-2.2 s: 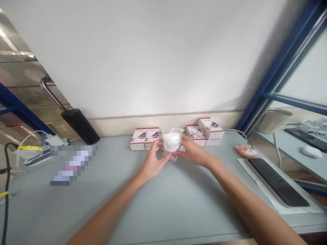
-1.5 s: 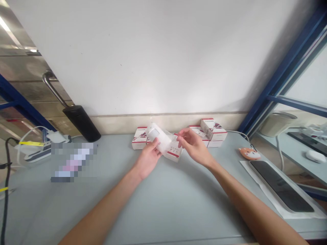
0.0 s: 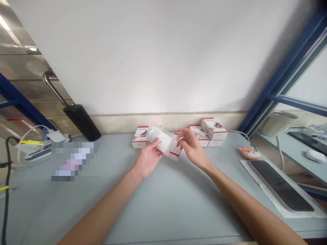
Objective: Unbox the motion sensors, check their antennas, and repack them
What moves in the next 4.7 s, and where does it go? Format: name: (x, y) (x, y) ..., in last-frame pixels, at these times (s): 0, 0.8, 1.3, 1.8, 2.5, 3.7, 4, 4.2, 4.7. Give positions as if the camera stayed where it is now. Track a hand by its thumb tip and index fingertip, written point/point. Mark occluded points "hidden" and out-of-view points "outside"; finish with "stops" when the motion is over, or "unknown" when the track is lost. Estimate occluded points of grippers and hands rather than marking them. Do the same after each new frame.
white motion sensor in plastic bag: (160, 139) (159, 139) (170, 137) (170, 145) (170, 149) (162, 149) (159, 155) (159, 145) (195, 120)
red and white sensor box: (175, 150) (175, 150) (175, 150) (175, 150) (175, 150) (175, 150) (175, 150) (175, 150) (189, 141)
left hand: (160, 138)/(161, 131) (164, 139)/(163, 133) (172, 152)/(160, 130) (172, 152)/(169, 139) (163, 138)/(174, 144) (155, 138)/(147, 159) (154, 138)/(151, 157) (147, 130)/(156, 144) (188, 145)/(185, 133)
right hand: (178, 143)/(178, 133) (170, 145)/(174, 135) (183, 135)/(187, 139) (182, 136)/(180, 140) (182, 134)/(183, 138) (178, 146)/(175, 137) (170, 158)/(166, 138) (170, 154)/(164, 137) (193, 130)/(194, 118)

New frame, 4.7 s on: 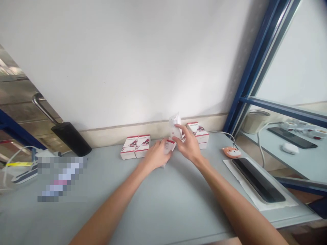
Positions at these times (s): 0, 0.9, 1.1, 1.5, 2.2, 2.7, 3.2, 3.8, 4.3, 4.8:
white motion sensor in plastic bag: (176, 128) (155, 137) (149, 146) (151, 152) (152, 156) stops
red and white sensor box: (169, 148) (156, 160) (149, 167) (151, 167) (153, 167) (153, 167) (155, 169) stops
small white swivel mount: hidden hidden hidden hidden hidden (173, 136) (160, 152) hidden hidden hidden
left hand: (172, 152)/(170, 140) (168, 167)/(151, 142) (159, 162)/(140, 140) (147, 158)/(151, 150) (146, 158)/(153, 153) (144, 158)/(151, 151) (153, 163)/(160, 158) (152, 163)/(159, 162) (151, 162)/(158, 162) (149, 161)/(155, 162)
right hand: (175, 137)/(175, 126) (161, 148)/(160, 144) (156, 155)/(154, 154) (157, 157)/(151, 154) (184, 141)/(183, 140) (174, 139)/(175, 137) (161, 154)/(159, 151) (160, 155)/(160, 158) (158, 154)/(158, 157) (159, 158)/(159, 162)

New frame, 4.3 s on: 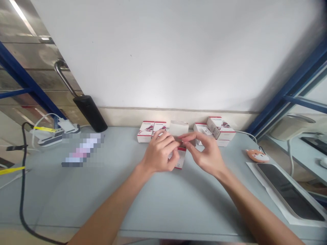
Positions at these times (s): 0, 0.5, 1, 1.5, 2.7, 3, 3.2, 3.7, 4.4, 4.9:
red and white sensor box: (179, 156) (178, 158) (176, 155) (179, 155) (178, 156) (178, 157) (177, 155) (180, 154) (177, 153) (169, 133)
white mounting bracket plate: hidden hidden hidden (207, 119) (180, 141) (177, 139) (176, 138) hidden hidden hidden
left hand: (175, 149)/(181, 150) (173, 147)/(178, 149) (165, 137)/(171, 136) (178, 147)/(171, 139) (175, 144)/(181, 142) (176, 145)/(182, 141) (175, 143)/(173, 128) (176, 143)/(179, 140) (175, 142)/(176, 139) (157, 125)/(157, 125)
right hand: (185, 142)/(184, 144) (185, 146)/(184, 150) (202, 135)/(200, 130) (207, 125)/(208, 117) (187, 147)/(185, 149) (184, 148)/(184, 150) (185, 141)/(187, 139) (186, 137)/(185, 130) (181, 146)/(180, 144) (173, 151)/(176, 132)

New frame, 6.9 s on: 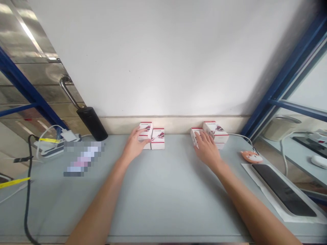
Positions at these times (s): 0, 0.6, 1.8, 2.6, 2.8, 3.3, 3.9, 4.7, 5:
red and white sensor box: (197, 137) (191, 137) (188, 155) (175, 151) (173, 149) (174, 145) stops
white mounting bracket plate: hidden hidden hidden (177, 151) (174, 150) hidden hidden hidden (188, 148)
left hand: (150, 139)/(147, 131) (154, 137)/(154, 137) (185, 166)/(187, 159) (180, 156)/(176, 147) (178, 152)/(176, 147) (176, 150)/(174, 145) (172, 149)/(177, 145) stops
right hand: (198, 145)/(194, 134) (192, 143)/(193, 135) (187, 135)/(187, 147) (188, 144)/(179, 145) (181, 151)/(177, 147) (191, 147)/(190, 146) (185, 146)/(179, 143) (182, 147)/(175, 142) (183, 150)/(177, 143)

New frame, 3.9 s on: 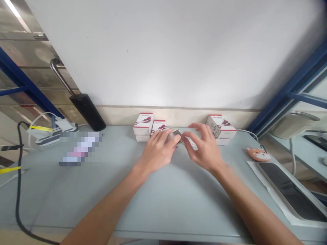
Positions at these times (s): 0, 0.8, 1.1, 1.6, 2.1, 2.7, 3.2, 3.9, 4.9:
red and white sensor box: (174, 140) (173, 138) (173, 140) (172, 140) (173, 139) (174, 141) (175, 142) (175, 132) (177, 123)
white motion sensor with antenna: hidden hidden hidden hidden hidden hidden (180, 141) (218, 125) (179, 149)
clear plastic bag: hidden hidden hidden hidden hidden hidden hidden (213, 126) (179, 147)
small white swivel mount: hidden hidden hidden (184, 139) (199, 144) hidden hidden (202, 142) (202, 142)
left hand: (174, 144)/(179, 140) (173, 142)/(178, 138) (174, 143)/(179, 140) (177, 148)/(184, 147) (174, 145)/(176, 140) (176, 147)/(182, 144) (177, 148)/(184, 142) (179, 138)/(172, 122) (176, 151)/(181, 156)
right hand: (189, 140)/(181, 137) (185, 142)/(178, 136) (186, 145)/(179, 137) (188, 144)/(186, 145) (202, 140)/(200, 142) (186, 139)/(183, 139) (184, 137)/(183, 139) (241, 114)/(232, 119) (189, 135)/(185, 134)

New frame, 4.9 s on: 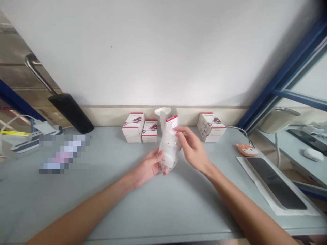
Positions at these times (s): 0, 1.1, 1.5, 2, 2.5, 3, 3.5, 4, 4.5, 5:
white motion sensor with antenna: (169, 150) (161, 157) (161, 157) (162, 160) (163, 160) (160, 159) (154, 161) (156, 162) stops
clear plastic bag: (169, 147) (192, 118) hidden hidden hidden hidden hidden hidden hidden hidden
left hand: (166, 152)/(171, 156) (160, 156)/(168, 151) (154, 150)/(169, 150) (156, 152)/(165, 145) (157, 153)/(170, 147) (155, 151)/(171, 151) (152, 152)/(167, 155) stops
right hand: (178, 134)/(174, 134) (197, 126)/(197, 123) (174, 139)/(171, 138) (171, 138)/(173, 149) (191, 123)/(194, 136) (204, 115)/(206, 130) (223, 111)/(227, 123) (224, 113)/(223, 119) (219, 119)/(226, 114) (213, 122)/(216, 116)

